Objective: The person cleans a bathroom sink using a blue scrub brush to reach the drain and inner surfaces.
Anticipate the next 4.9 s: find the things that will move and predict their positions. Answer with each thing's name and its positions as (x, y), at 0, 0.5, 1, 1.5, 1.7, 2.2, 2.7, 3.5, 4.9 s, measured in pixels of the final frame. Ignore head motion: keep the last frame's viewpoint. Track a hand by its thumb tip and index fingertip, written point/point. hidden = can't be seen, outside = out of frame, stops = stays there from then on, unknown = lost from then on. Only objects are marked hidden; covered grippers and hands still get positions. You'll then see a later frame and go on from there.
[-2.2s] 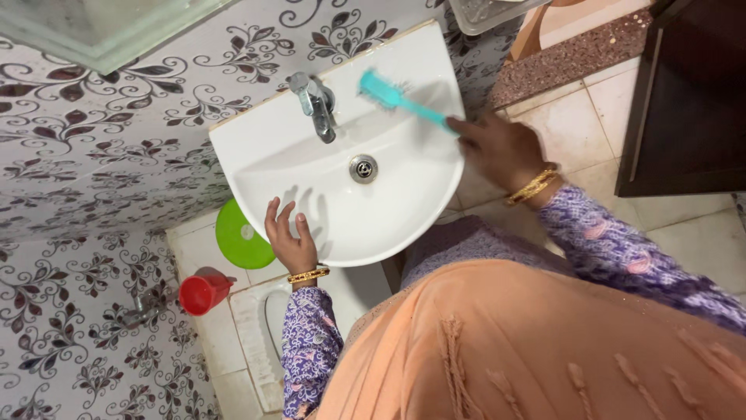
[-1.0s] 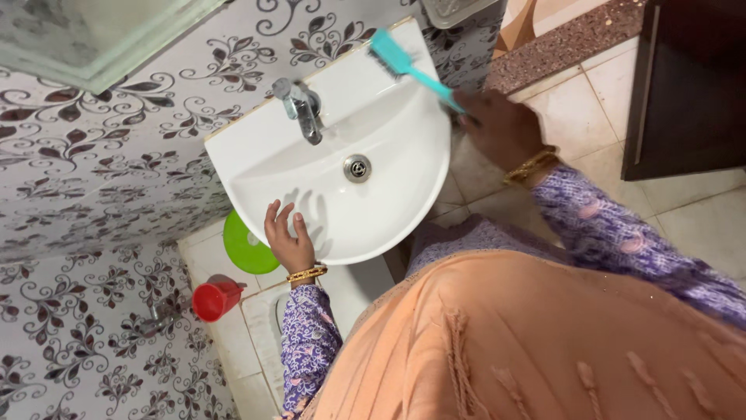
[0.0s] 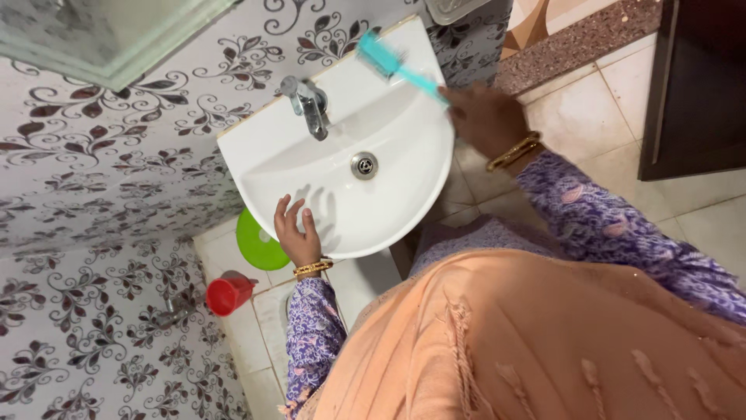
turquoise scrub brush: (408, 75) (414, 89) (391, 107) (401, 106) (432, 58) (444, 70) (442, 146) (427, 164) (398, 203)
left hand: (307, 209)/(303, 202) (376, 302)/(368, 281) (377, 314)/(369, 298) (305, 243)/(297, 236) (312, 216)/(307, 211) (317, 213)/(315, 209) (315, 211)/(312, 207) (317, 206)/(314, 204) (314, 212)/(315, 211)
right hand: (455, 106)/(449, 85) (459, 121)/(451, 101) (438, 136)/(425, 114) (446, 135)/(435, 117) (472, 95)/(466, 73) (487, 110)/(483, 86) (467, 153)/(461, 150) (445, 160)/(448, 163) (423, 204)/(425, 202)

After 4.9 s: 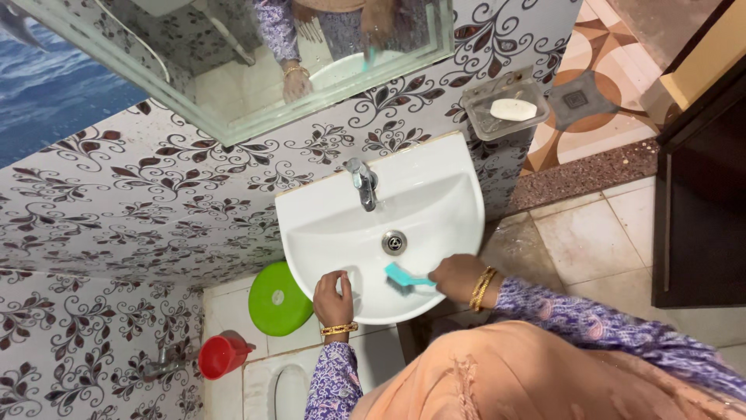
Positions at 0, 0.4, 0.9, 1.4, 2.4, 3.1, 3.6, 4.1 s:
turquoise scrub brush: (420, 281) (450, 270) (452, 268) (451, 261) (446, 258) (432, 282) (435, 214) (429, 197)
right hand: (441, 287)/(443, 285) (472, 271)/(474, 273) (475, 266)/(476, 268) (470, 260)/(470, 260) (469, 256)/(471, 260) (457, 291)/(456, 285) (465, 233)/(456, 217) (461, 219)/(454, 203)

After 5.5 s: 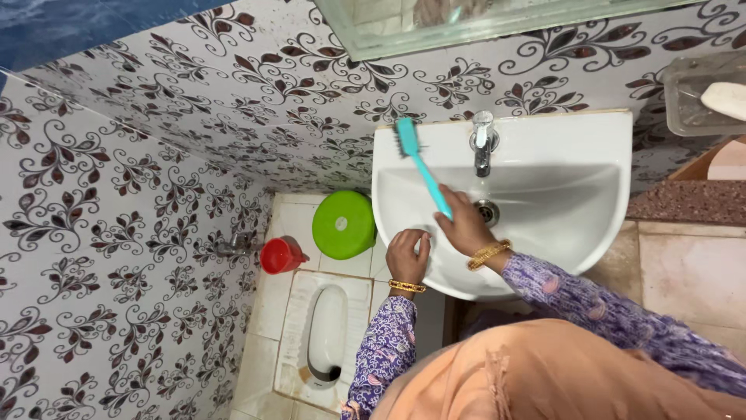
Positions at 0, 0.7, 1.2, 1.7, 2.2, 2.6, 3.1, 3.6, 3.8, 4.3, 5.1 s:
turquoise scrub brush: (425, 174) (541, 209) (541, 209) (485, 240) (585, 231) (590, 134) (639, 138) (506, 271) (594, 243) (456, 200) (449, 249)
right hand: (439, 214)/(444, 184) (669, 241)/(649, 210) (518, 271)/(501, 251) (460, 269)/(457, 260) (638, 253)/(631, 239) (628, 176)/(637, 154) (671, 188)/(679, 160) (543, 288)/(536, 274) (621, 269)/(607, 254) (492, 214)/(473, 211) (487, 281)/(482, 267)

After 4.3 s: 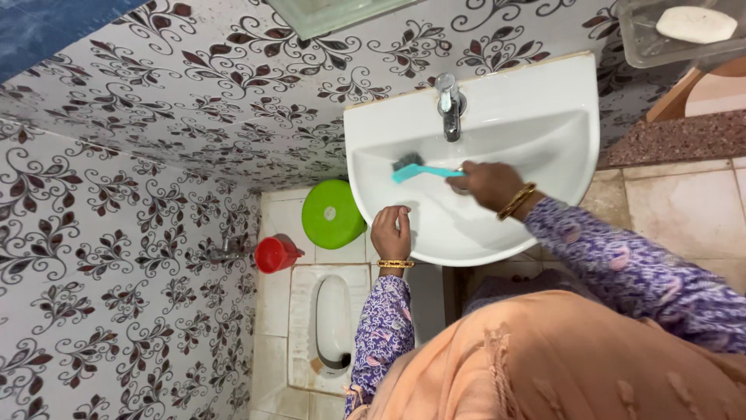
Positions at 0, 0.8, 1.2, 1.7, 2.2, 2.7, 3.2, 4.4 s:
turquoise scrub brush: (434, 171) (432, 221) (437, 207) (589, 181) (572, 200) (493, 248) (484, 254) (513, 241)
left hand: (402, 208)/(405, 210) (404, 206)/(408, 206) (410, 208)/(412, 209) (421, 201)/(421, 199) (415, 202)/(416, 202) (428, 197)/(428, 198) (430, 208)/(429, 208) (433, 197)/(432, 199)
right hand: (470, 181)/(451, 180) (471, 248)/(466, 234) (465, 228)/(463, 217) (634, 222)/(632, 202) (599, 226)/(594, 208) (530, 269)/(524, 250) (510, 280)/(507, 264) (532, 253)/(534, 241)

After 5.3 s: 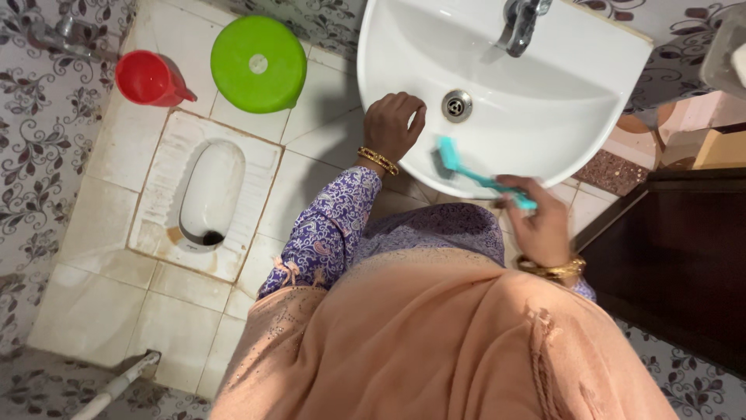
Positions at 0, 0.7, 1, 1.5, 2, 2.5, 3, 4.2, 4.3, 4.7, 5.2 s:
turquoise scrub brush: (480, 178) (424, 114) (439, 135) (466, 171) (480, 163) (636, 109) (641, 82) (479, 80) (492, 76) (429, 44) (402, 24)
left hand: (423, 108)/(420, 110) (424, 105)/(414, 76) (420, 107)/(415, 78) (422, 106)/(417, 85) (423, 105)/(420, 86) (422, 106)/(422, 90) (421, 101)/(422, 86) (422, 106)/(421, 88) (425, 105)/(424, 85) (419, 107)/(418, 87) (419, 103)/(414, 88)
right hand: (502, 190)/(498, 179) (439, 150)/(438, 123) (461, 155)/(460, 138) (484, 201)/(485, 182) (491, 190)/(495, 173) (611, 173)/(624, 150) (585, 130)/(599, 112) (476, 164)/(475, 142) (479, 154)/(479, 133) (435, 120)/(430, 99) (418, 100)/(412, 80)

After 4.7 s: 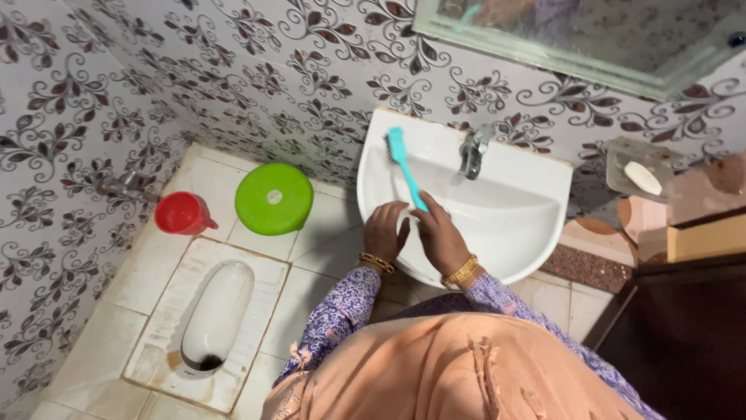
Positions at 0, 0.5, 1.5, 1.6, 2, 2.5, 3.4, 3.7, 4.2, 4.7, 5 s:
turquoise scrub brush: (408, 175) (388, 165) (530, 183) (572, 194) (542, 185) (510, 181) (545, 226) (467, 274) (476, 269) (479, 275) (463, 253)
right hand: (421, 226)/(414, 211) (405, 213)/(399, 200) (521, 233)/(521, 217) (550, 238)/(553, 222) (533, 229)/(534, 214) (507, 231)/(508, 216) (553, 279)/(550, 263) (494, 302)/(487, 286) (502, 293)/(495, 278) (504, 299)/(497, 285) (463, 281)/(463, 268)

